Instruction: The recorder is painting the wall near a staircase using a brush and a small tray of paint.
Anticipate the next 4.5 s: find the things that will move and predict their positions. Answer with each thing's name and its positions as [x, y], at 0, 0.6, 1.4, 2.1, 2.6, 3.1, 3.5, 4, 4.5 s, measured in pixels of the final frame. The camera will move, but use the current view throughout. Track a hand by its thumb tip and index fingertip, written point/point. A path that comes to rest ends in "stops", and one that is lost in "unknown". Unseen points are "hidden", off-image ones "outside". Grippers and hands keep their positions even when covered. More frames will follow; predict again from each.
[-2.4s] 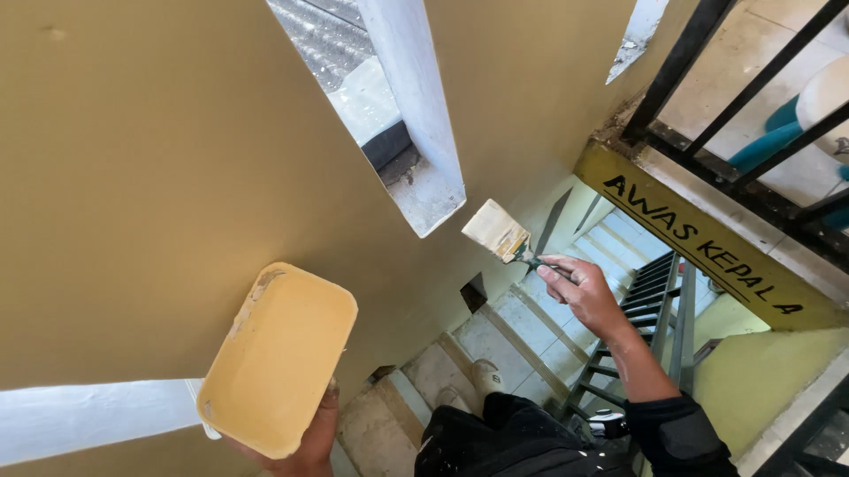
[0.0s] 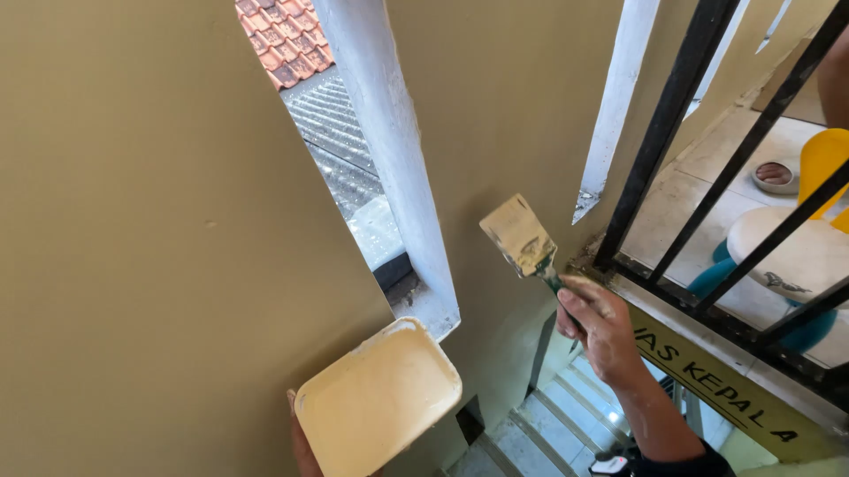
small rectangular paint tray: [377, 397] [433, 371] [441, 345] [467, 341] [482, 370] [541, 334] [573, 318] [594, 304] [593, 297]
green-handled paintbrush: [537, 258] [580, 225] [626, 73] [663, 187] [665, 284] [643, 255] [628, 251] [629, 237] [625, 224]
left hand: [289, 472]/[337, 431] [347, 356]/[402, 337] [376, 335]/[423, 315] [424, 340]/[444, 313] [423, 340]/[474, 327] [493, 311]/[528, 311] [530, 295]/[565, 299] [550, 280]/[583, 282] [547, 273]/[580, 275]
right hand: [566, 293]/[550, 280] [607, 249]/[590, 245] [669, 92]/[647, 104] [700, 207]/[683, 219] [695, 302]/[687, 320] [650, 272]/[639, 272] [638, 265]/[633, 261] [637, 255]/[642, 241] [622, 246]/[629, 232]

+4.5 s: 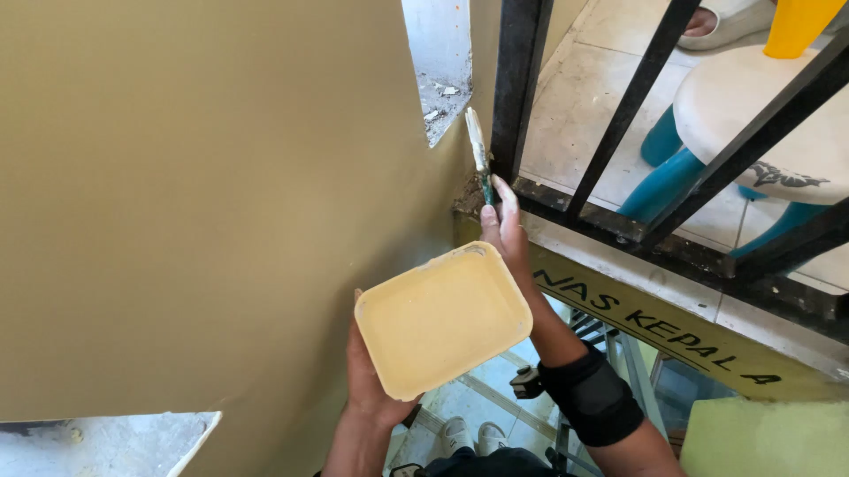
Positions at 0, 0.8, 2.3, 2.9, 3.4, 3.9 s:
small rectangular paint tray: [443, 321] [392, 353] [377, 370] [357, 373] [352, 384] [354, 393]
green-handled paintbrush: [483, 170] [446, 152] [411, 263] [417, 258] [421, 232] [423, 242]
left hand: [359, 300]/[418, 285] [302, 347]/[364, 321] [287, 372]/[350, 340] [271, 385]/[328, 350] [270, 398]/[327, 357] [264, 402]/[314, 365]
right hand: [484, 209]/[493, 181] [444, 192]/[447, 163] [441, 282]/[428, 260] [442, 282]/[429, 259] [439, 264]/[434, 229] [447, 277]/[441, 241]

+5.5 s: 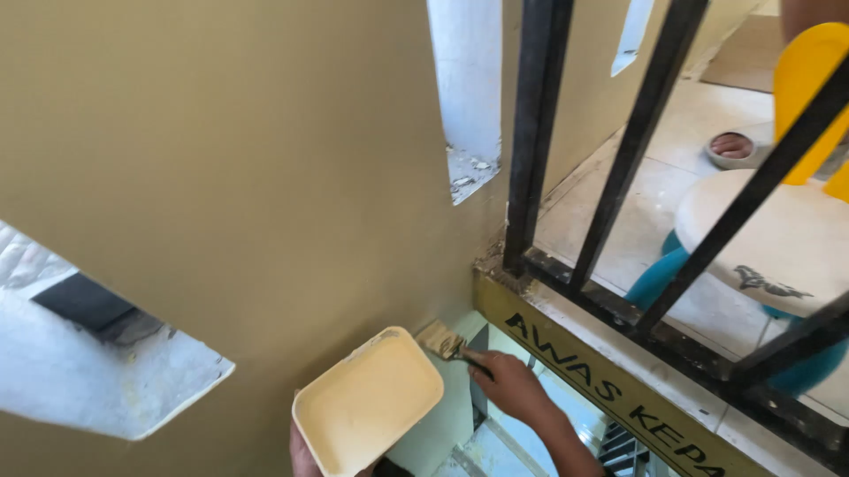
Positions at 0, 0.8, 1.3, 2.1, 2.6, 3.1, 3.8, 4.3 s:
small rectangular paint tray: hidden [392, 407] [388, 393] [301, 398] [244, 454] outside outside outside
green-handled paintbrush: [456, 350] [447, 398] [438, 401] [461, 403] [385, 434] [426, 410] [401, 411] [402, 416]
right hand: [472, 374]/[464, 354] [475, 411]/[466, 392] [466, 416]/[470, 401] [500, 421]/[483, 393] [419, 420]/[411, 421] [441, 419]/[443, 418] [420, 425]/[425, 439] [419, 432]/[428, 445]

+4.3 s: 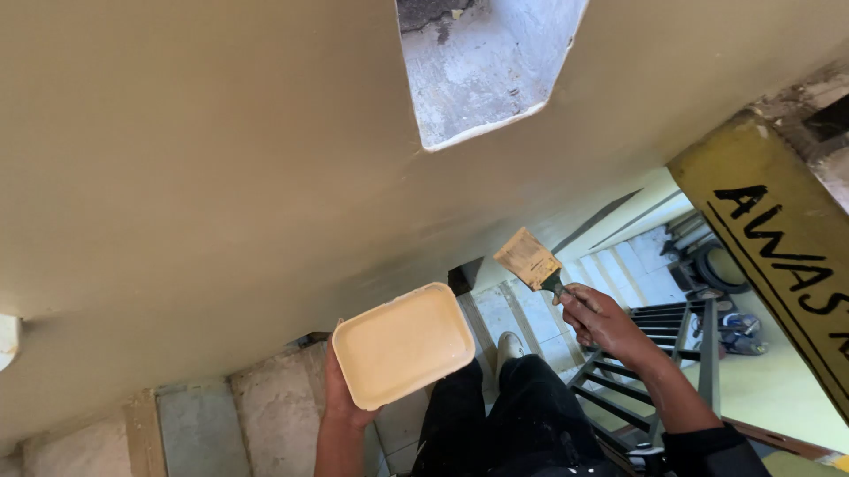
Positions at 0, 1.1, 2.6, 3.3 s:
small rectangular paint tray: [403, 346] [378, 308] [407, 283] [454, 268]
green-handled paintbrush: [547, 276] [634, 197] [677, 133] [695, 128]
left hand: [337, 331]/[377, 320] [310, 292]/[356, 274] [334, 280]/[373, 258] [376, 266]/[421, 243]
right hand: [564, 297]/[561, 312] [647, 228]/[631, 223] [678, 178]/[659, 163] [712, 166]/[689, 165]

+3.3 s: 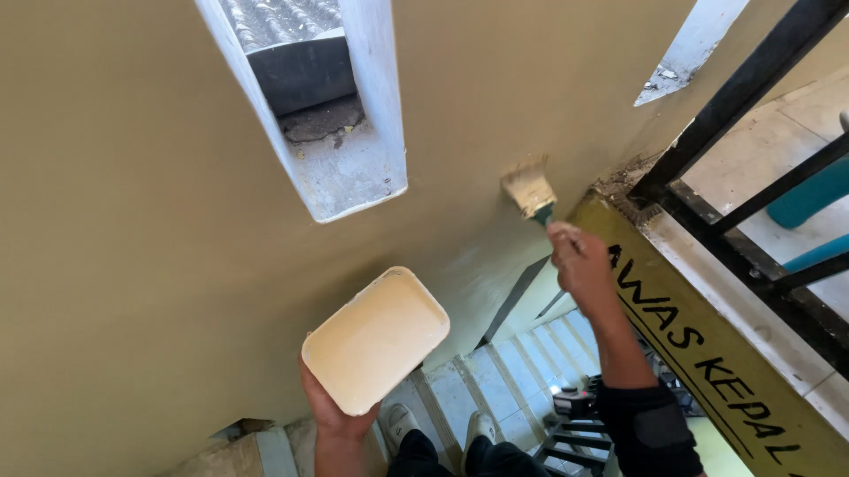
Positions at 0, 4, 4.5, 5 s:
green-handled paintbrush: [540, 208] [495, 328] [505, 335] [518, 289]
right hand: [557, 234]/[545, 235] [506, 332]/[502, 334] [508, 333]/[510, 343] [528, 303]/[517, 301]

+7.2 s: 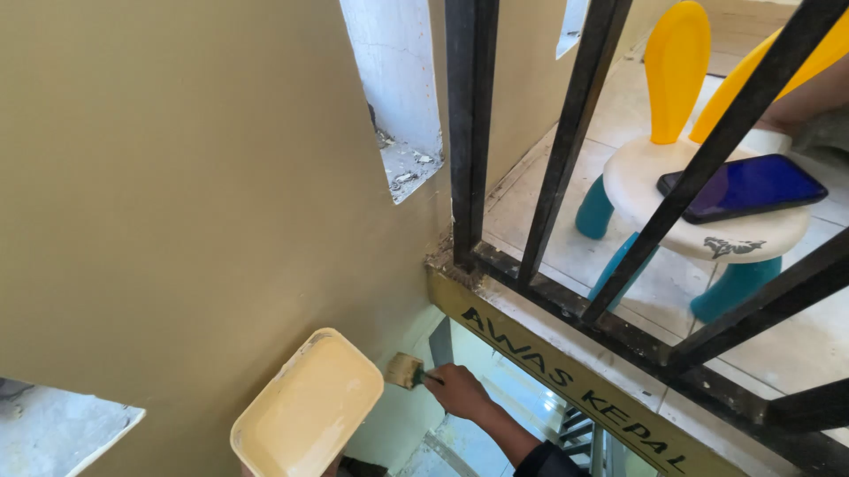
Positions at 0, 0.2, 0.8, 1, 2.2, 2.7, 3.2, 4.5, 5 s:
small rectangular paint tray: hidden hidden [383, 388] [383, 391] [333, 409] [322, 419] [279, 465] outside outside
green-handled paintbrush: [417, 374] [424, 367] [427, 389] [423, 391] [446, 394] [446, 402] [466, 377] [443, 382] [416, 369]
right hand: [422, 378]/[423, 373] [443, 378]/[442, 373] [460, 397]/[448, 382] [448, 398]/[440, 390] [483, 414]/[457, 385] [475, 400]/[465, 400] [482, 390]/[481, 383] [469, 390]/[456, 386] [442, 381]/[430, 371]

